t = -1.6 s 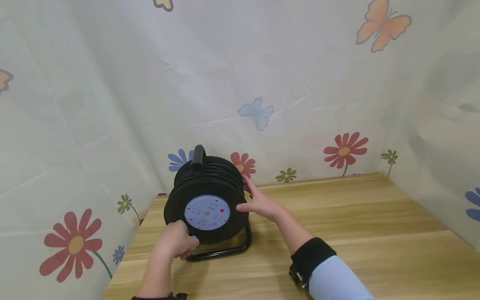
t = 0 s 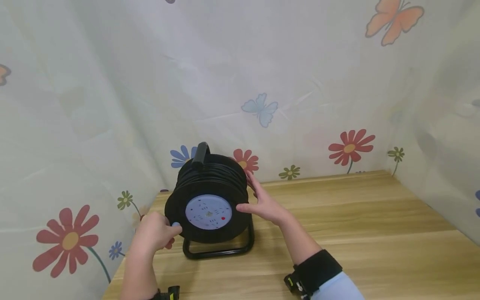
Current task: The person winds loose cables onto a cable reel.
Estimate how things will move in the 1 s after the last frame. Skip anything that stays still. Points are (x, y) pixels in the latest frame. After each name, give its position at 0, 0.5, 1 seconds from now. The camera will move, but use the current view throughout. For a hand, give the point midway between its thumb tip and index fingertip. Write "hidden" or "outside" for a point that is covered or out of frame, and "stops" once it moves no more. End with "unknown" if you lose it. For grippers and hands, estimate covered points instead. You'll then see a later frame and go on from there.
left hand: (181, 231) (178, 220) unknown

